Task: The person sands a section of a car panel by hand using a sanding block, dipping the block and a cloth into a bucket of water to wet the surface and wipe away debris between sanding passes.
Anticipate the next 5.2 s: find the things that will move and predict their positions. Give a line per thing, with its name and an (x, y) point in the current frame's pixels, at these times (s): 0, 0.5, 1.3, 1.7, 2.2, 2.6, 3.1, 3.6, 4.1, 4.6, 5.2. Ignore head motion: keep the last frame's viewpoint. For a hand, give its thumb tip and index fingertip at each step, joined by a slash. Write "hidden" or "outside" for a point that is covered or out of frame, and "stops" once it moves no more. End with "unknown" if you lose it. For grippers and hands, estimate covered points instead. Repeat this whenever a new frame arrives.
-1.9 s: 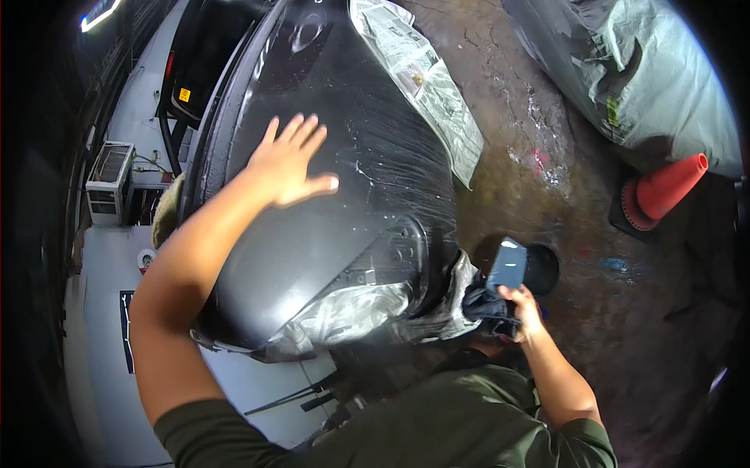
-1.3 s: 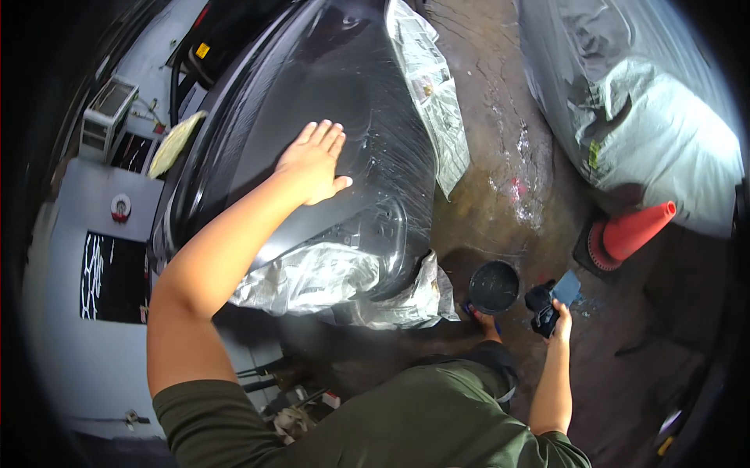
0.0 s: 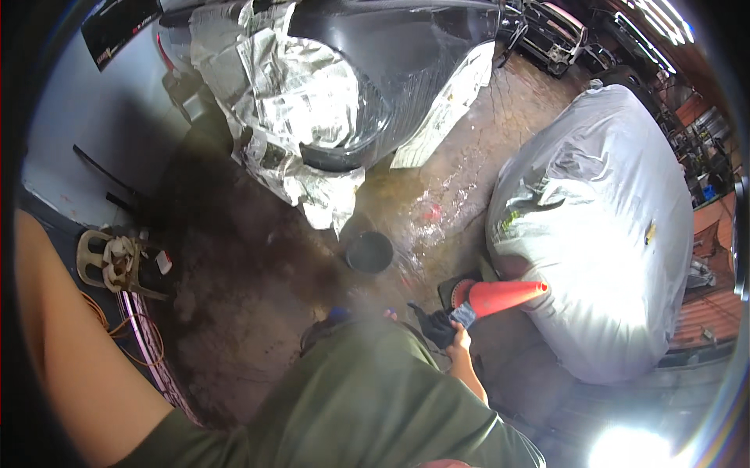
sanding block wrapped in yellow-backed dark sandpaper: (463, 315) (473, 325) (472, 266) (454, 272) (443, 259) (423, 244) (348, 197) (361, 187) (374, 73) (319, 59) (343, 61)
dark knitted cloth: (436, 326) (458, 341) (452, 286) (435, 293) (420, 277) (406, 258) (327, 210) (273, 131) outside (370, 19) (342, 14)
right hand: (457, 324)/(457, 324) (459, 330)/(462, 331) (467, 280)/(473, 276) (448, 284)/(454, 280) (436, 275)/(444, 271) (409, 262)/(426, 261) (348, 200)/(353, 215) (348, 191)/(357, 184) (365, 93)/(380, 58) (319, 77)/(328, 52) (329, 77)/(338, 48)

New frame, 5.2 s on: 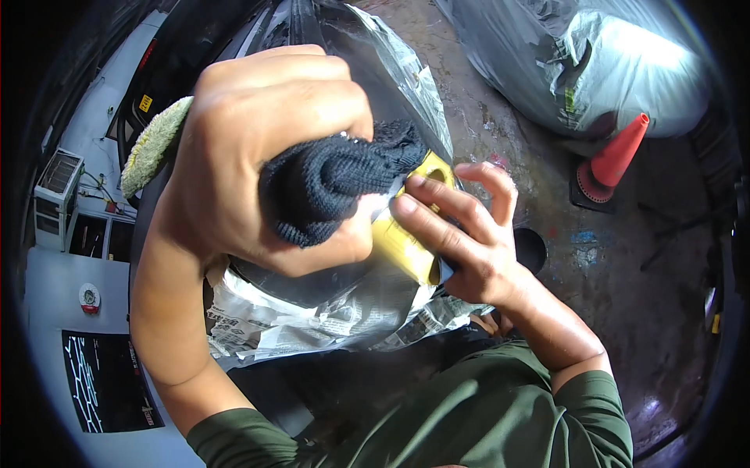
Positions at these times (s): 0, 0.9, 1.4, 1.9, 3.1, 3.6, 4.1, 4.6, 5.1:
sanding block wrapped in yellow-backed dark sandpaper: (416, 222) (392, 234) (403, 208) (410, 177) (409, 172) (393, 197) (398, 138) (389, 164) (409, 180)
dark knitted cloth: (328, 181) (230, 172) (238, 153) (235, 138) (217, 109) (220, 96) (221, 84) (214, 82) (232, 69)
left hand: (329, 194)/(331, 152) (292, 177)/(270, 120) (290, 163)/(276, 106) (291, 158)/(277, 102) (253, 143)/(243, 80) (234, 120)/(236, 67) (213, 96)/(207, 68) (218, 87)/(205, 68) (192, 66)/(205, 42)
right hand: (428, 258)/(387, 222) (415, 266)/(369, 226) (418, 251)/(370, 224) (427, 237)/(372, 209) (411, 227)/(388, 195) (401, 228)/(377, 200) (399, 219)/(372, 190) (395, 249)/(368, 209) (402, 231)/(383, 208)

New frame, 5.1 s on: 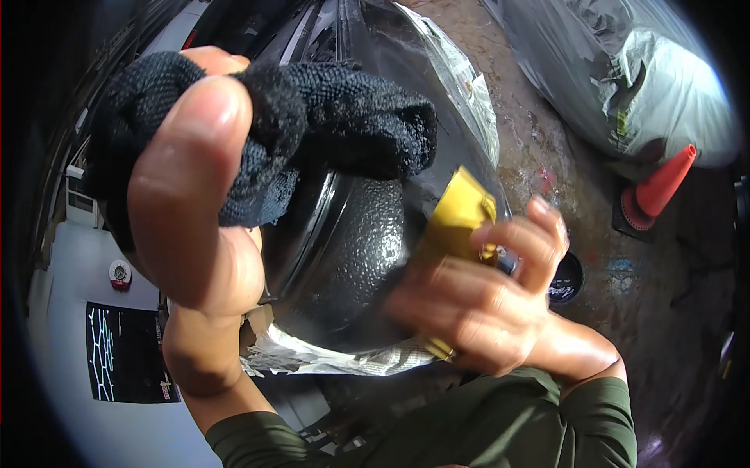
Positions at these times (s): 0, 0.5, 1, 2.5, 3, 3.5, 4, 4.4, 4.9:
sanding block wrapped in yellow-backed dark sandpaper: (457, 246) (564, 228) (483, 180) (440, 120) (453, 161) (475, 261) (463, 217) (453, 221) (486, 252)
dark knitted cloth: (258, 123) (304, 140) (379, 195) (328, 172) (359, 222) (334, 112) (361, 123) (328, 106) (325, 107)
left hand: (203, 134)/(222, 80) (304, 140)/(317, 87) (434, 291)/(393, 131) (433, 191)/(424, 146) (388, 112)/(361, 168) (337, 120)/(312, 105) (349, 139)/(366, 117) (332, 117)/(327, 100) (334, 119)/(324, 99)
right hand: (443, 296)/(428, 278) (575, 225)/(586, 221) (563, 222)/(464, 67) (452, 153)/(436, 102) (449, 212)/(411, 104) (467, 317)/(461, 264) (460, 285)/(429, 258) (469, 262)/(455, 241) (518, 281)/(532, 261)

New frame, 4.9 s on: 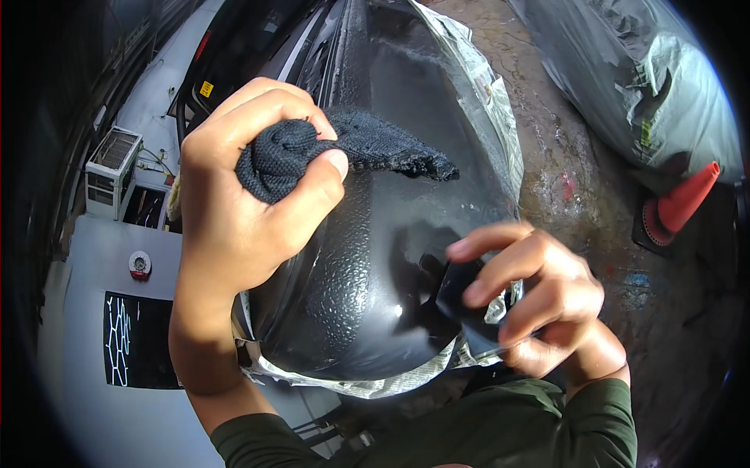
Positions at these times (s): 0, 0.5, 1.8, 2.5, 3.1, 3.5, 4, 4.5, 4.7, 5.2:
sanding block wrapped in yellow-backed dark sandpaper: (471, 304) (510, 231) (447, 230) (441, 224) (444, 226) (441, 209) (438, 213) (433, 175) (436, 175) (437, 186)
dark knitted cloth: (316, 150) (303, 140) (310, 144) (310, 138) (311, 140) (311, 141) (312, 139) (300, 137) stops
left hand: (326, 162)/(315, 141) (319, 149)/(306, 128) (331, 156)/(325, 129) stops
right hand: (496, 339)/(517, 317) (495, 256)/(481, 219) (439, 277)/(407, 246) (439, 266)/(406, 242) (441, 292)/(403, 267) (432, 284)/(405, 259) (441, 295)/(408, 267) (433, 256)/(414, 239) (431, 256)/(406, 239) (429, 280)/(407, 258)

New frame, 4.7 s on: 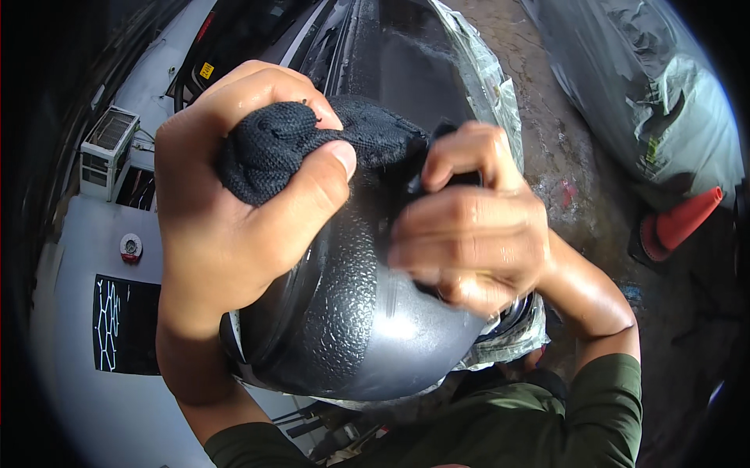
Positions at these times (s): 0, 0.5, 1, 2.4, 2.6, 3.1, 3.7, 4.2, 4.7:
sanding block wrapped in yellow-backed dark sandpaper: (451, 193) (452, 206) (441, 276) (448, 246) (446, 248) (467, 226) (452, 325) (461, 302) (476, 292)
dark knitted cloth: (305, 140) (302, 142) (316, 143) (322, 129) (319, 128) (322, 130) (339, 127) (341, 138) (367, 121)
left hand: (328, 163)/(320, 129) (334, 163)/(326, 132) (336, 159)/(325, 133) (340, 133)/(332, 126) (336, 130)/(328, 122) (342, 135)/(331, 126) (362, 138)/(343, 125) (380, 141)/(354, 123) (390, 139)/(363, 120)
right hand: (438, 283)/(412, 261) (434, 309)/(411, 282) (426, 359)/(403, 339) (434, 326)/(415, 297) (436, 332)/(412, 304) (457, 268)/(444, 262) (405, 377)/(382, 378) (415, 363)/(394, 357) (423, 355)/(416, 345)

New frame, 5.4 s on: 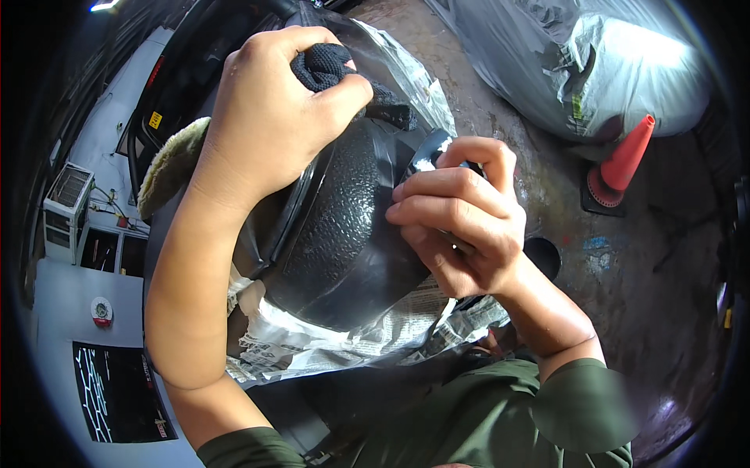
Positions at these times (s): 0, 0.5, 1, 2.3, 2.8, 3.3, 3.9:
sanding block wrapped in yellow-backed dark sandpaper: (431, 161) (445, 184) (495, 209) (624, 272) (649, 252) (651, 248) (617, 261)
dark knitted cloth: (340, 78) (337, 83) (370, 114) (611, 282) (635, 268) (641, 275) (599, 270)
left hand: (350, 80)/(334, 72) (349, 84)/(335, 77) (377, 114)/(371, 96) (423, 230)/(387, 161) (404, 274)/(306, 295) (409, 242)/(312, 280) (416, 264)/(319, 301)
right hand: (413, 263)/(403, 227) (415, 255)/(406, 232) (499, 235)/(495, 219) (624, 279)/(616, 274) (645, 261)/(643, 253) (646, 265)/(641, 253) (622, 276)/(615, 268)

